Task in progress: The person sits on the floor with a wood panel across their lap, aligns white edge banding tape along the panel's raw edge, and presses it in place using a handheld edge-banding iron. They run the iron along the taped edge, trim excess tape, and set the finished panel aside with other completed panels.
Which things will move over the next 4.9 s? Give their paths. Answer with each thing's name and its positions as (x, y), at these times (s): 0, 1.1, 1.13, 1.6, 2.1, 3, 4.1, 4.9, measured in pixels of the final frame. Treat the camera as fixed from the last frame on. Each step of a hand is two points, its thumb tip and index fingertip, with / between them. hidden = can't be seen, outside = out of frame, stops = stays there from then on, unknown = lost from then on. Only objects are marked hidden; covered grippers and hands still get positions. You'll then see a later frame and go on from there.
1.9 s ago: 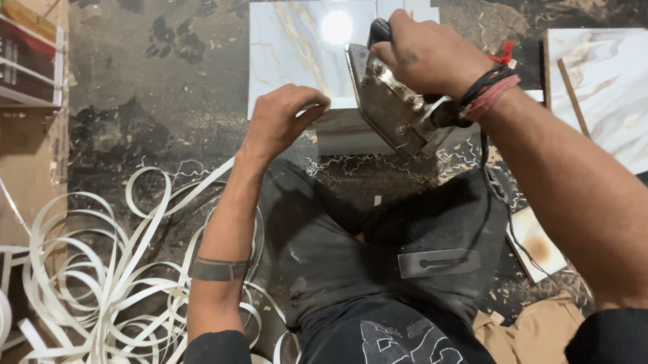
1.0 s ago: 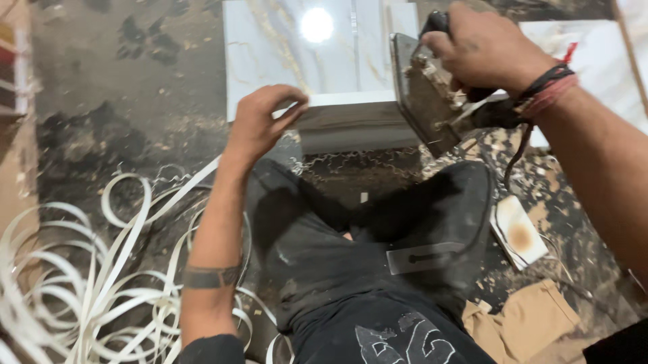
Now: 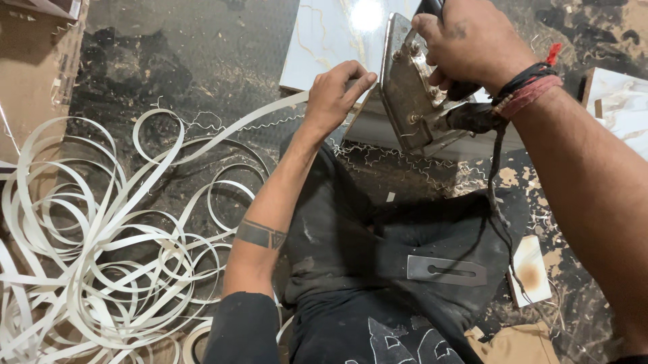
metal clothes iron with black handle: (420, 86) (424, 87) (427, 87) (600, 127) (495, 105) outside (528, 247) (545, 248)
white marble-patterned wood panel: (451, 136) (460, 137) (462, 138) (439, 124) (429, 122) (441, 120) (398, 101) (421, 123)
long white edge banding tape: (106, 238) (129, 226) stops
left hand: (374, 78)/(362, 85) (372, 108)/(372, 74) (373, 105)/(374, 73) (366, 92)/(366, 74) (366, 83)/(369, 67) (355, 85)/(357, 55) (305, 68)/(305, 60) (362, 100)/(356, 89)
right hand: (421, 24)/(435, 41) (422, 27)/(446, 28) (428, 28)/(451, 29) (618, 75)/(631, 85) (490, 44)/(513, 36) outside (551, 229)/(553, 235) (500, 91)/(504, 67)

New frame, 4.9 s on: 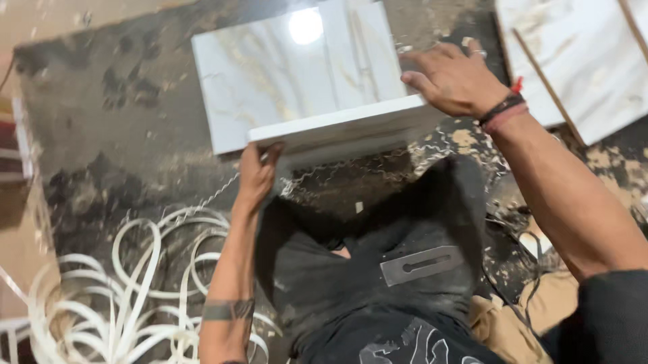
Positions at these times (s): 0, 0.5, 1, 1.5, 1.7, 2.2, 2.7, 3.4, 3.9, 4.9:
white marble-patterned wood panel: (346, 133) (377, 137) (362, 138) (356, 136) (355, 137) (352, 136) (353, 137) (367, 131) (393, 142) (373, 150)
flat slotted metal blade: (420, 265) (420, 265) (420, 265) (420, 265) (420, 265) (420, 265) (420, 265) (409, 215) (349, 149) (276, 108)
left hand: (282, 140)/(274, 131) (287, 145)/(287, 132) (283, 144)/(272, 130) (278, 141)/(270, 129) (282, 143)/(271, 129) (281, 142)/(271, 131) (271, 148)/(258, 130) (260, 125)/(256, 109) (350, 138)/(361, 124) (326, 133)/(336, 137)
right hand: (390, 81)/(387, 56) (209, 136)/(221, 104) (477, 48)/(430, 72) (485, 98)/(477, 105) (481, 97)/(477, 106) (475, 98)/(486, 100) (447, 156)/(453, 162) (411, 216)/(406, 207) (367, 154)/(365, 138) (492, 110)/(451, 117)

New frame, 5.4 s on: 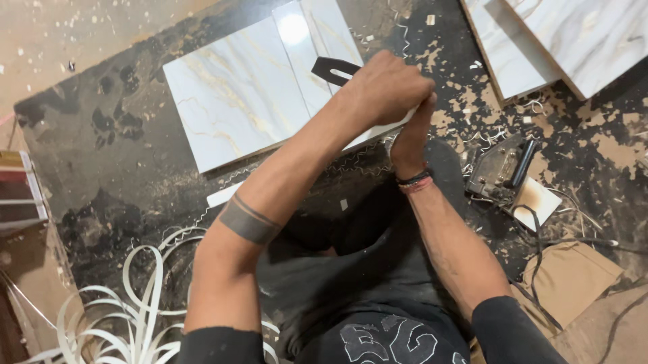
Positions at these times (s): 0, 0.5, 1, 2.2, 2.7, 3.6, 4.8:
white marble-patterned wood panel: (329, 164) (324, 144) (318, 141) (346, 141) (326, 144) (473, 36) (614, 8)
flat slotted metal blade: (344, 74) (288, 117) (247, 129) (239, 119) (398, 258) stops
left hand: (411, 96)/(412, 96) (289, 118)/(295, 106) (256, 129)/(253, 112) (275, 166)/(205, 147) (255, 175)/(241, 164) (257, 240)/(258, 230) outside
right hand: (433, 92)/(411, 76) (420, 66)/(448, 49) (266, 138)/(248, 110) (228, 159)/(223, 164) (388, 272)/(382, 264) (538, 53)/(586, 32) (392, 150)/(394, 143)

